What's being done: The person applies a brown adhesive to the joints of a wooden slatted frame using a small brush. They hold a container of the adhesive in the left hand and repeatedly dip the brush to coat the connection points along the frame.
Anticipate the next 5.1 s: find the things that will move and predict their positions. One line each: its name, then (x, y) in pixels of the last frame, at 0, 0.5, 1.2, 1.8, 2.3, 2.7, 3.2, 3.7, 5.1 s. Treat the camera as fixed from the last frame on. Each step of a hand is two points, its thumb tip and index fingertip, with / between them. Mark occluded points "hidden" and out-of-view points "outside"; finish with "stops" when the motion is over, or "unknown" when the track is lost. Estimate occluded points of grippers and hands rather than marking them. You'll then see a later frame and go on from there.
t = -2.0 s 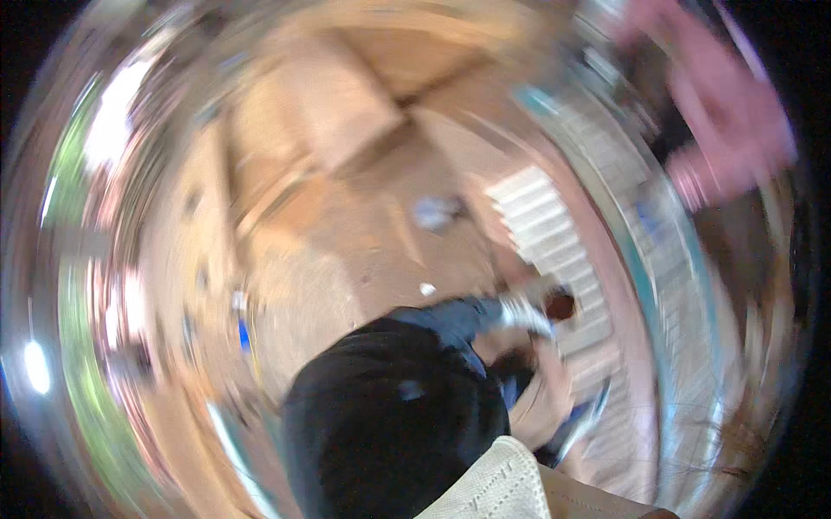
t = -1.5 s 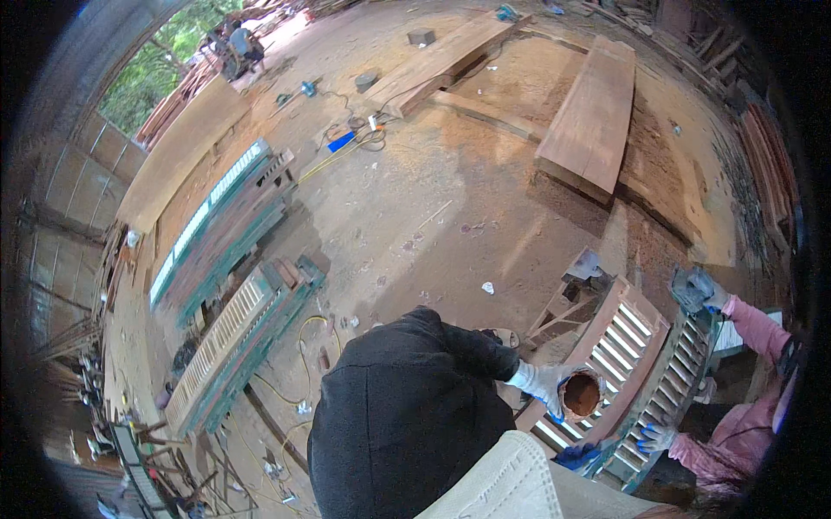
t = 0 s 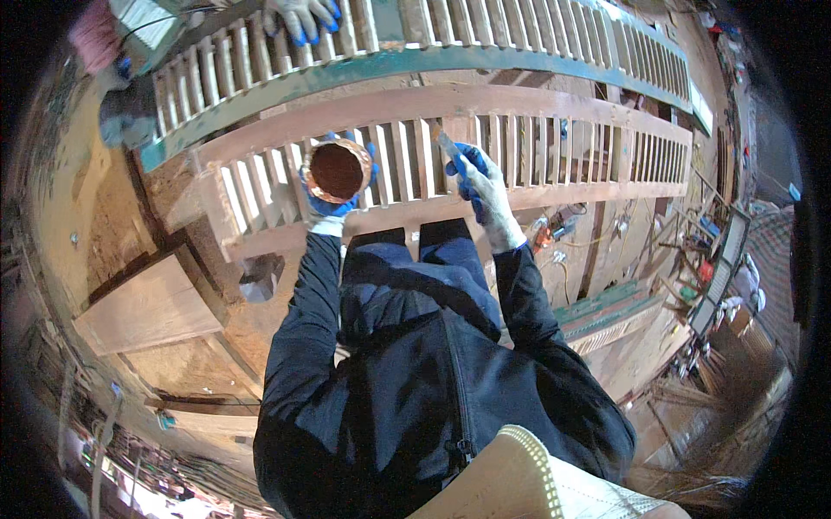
round container of brown adhesive: (336, 171) (334, 156) (333, 160) (332, 155) stops
small flat metal applicator: (448, 147) (461, 93) (467, 100) (459, 94) (460, 99) (458, 92) (467, 95) (459, 89) (474, 93)
left hand: (299, 165)/(327, 136) (303, 138)/(320, 118) stops
right hand: (459, 153)/(452, 145) (473, 118)/(468, 94) (479, 129)/(475, 103) (475, 124)/(465, 93) (470, 125)/(465, 98) (469, 121)/(464, 94) (481, 104)/(473, 94) (471, 117)/(466, 93) (484, 117)/(481, 94)

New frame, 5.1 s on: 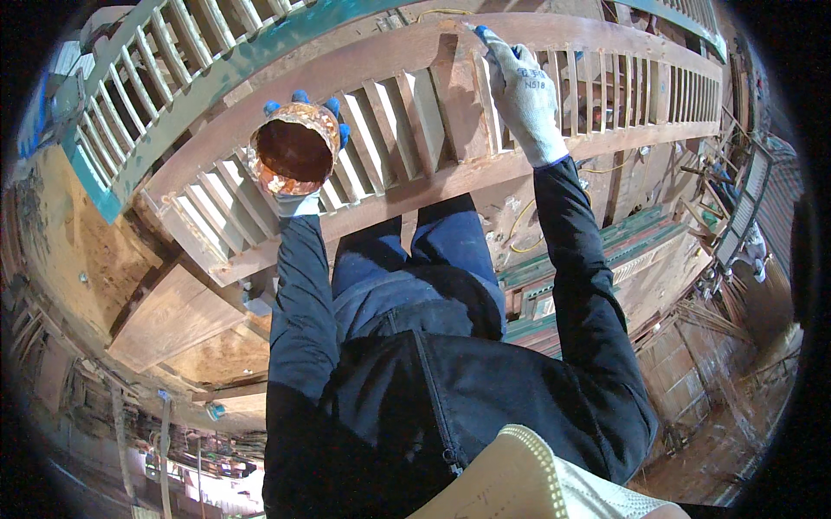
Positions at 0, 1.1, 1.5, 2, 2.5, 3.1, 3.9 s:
round container of brown adhesive: (295, 151) (295, 180) (319, 266) (326, 331) (278, 372) (231, 342) (246, 366)
small flat metal applicator: (474, 30) (497, 136) (427, 203) (422, 207) (285, 234) (257, 337) (260, 397)
left hand: (256, 135)/(267, 105) (255, 176)/(261, 149) (274, 271)/(291, 233) (294, 336)/(299, 309) (252, 372)/(249, 353) (208, 349)/(207, 321) (214, 376)/(211, 329)
right hand: (492, 61)/(483, 30) (509, 154)/(487, 133) (450, 218)/(433, 199) (425, 212)/(414, 209) (281, 236)/(288, 237) (275, 351)/(271, 341) (265, 408)/(259, 399)

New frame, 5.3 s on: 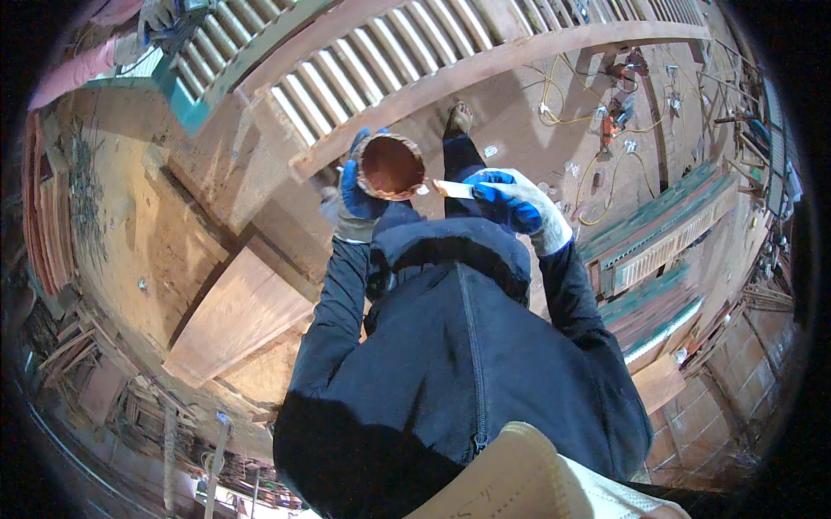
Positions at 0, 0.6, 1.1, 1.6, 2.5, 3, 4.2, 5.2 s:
round container of brown adhesive: (391, 166) (335, 93) (333, 91) (336, 85) (333, 86) (337, 90) stops
small flat metal applicator: (456, 189) (508, 72) (489, 69) (489, 69) (493, 61) (502, 56) hidden hidden
left hand: (344, 164)/(368, 136) (313, 90)/(335, 62) (314, 84)/(338, 59) stops
right hand: (475, 193)/(467, 197) (527, 77)/(512, 75) (513, 95)/(497, 71) (512, 93)/(497, 71) (515, 85)/(500, 60) (520, 60)/(508, 57) outside outside

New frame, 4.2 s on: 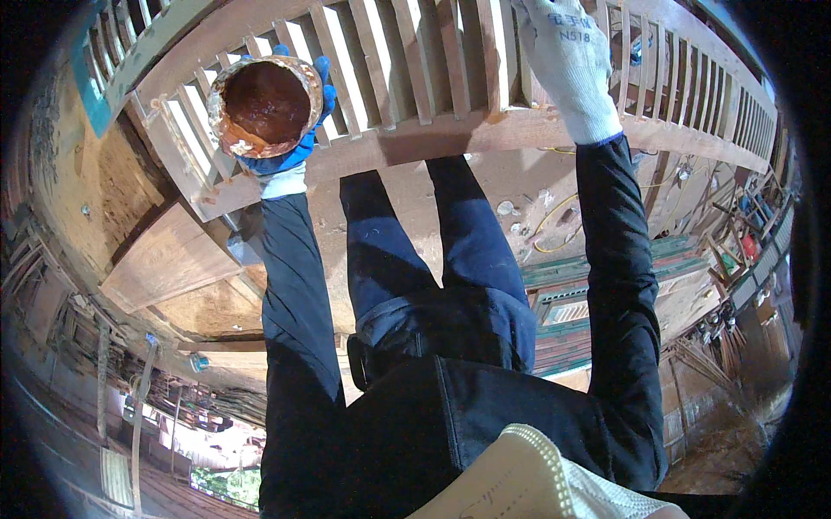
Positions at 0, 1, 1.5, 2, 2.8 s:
right hand: (533, 12)/outside (523, 13)/outside (491, 13)/outside (492, 23)/outside (498, 22)/outside

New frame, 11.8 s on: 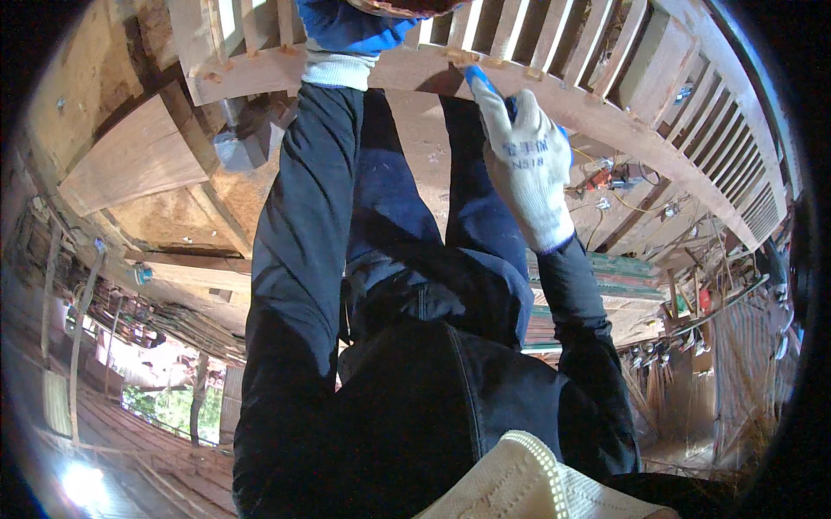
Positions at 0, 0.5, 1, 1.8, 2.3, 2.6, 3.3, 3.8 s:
round container of brown adhesive: hidden hidden (269, 10) (195, 63) (197, 62) (197, 62) stops
small flat metal applicator: (465, 69) (453, 55) (533, 45) outside outside outside outside outside
right hand: (497, 116)/(474, 75) (513, 98)/(480, 59) (559, 94)/(551, 47) outside outside outside outside outside

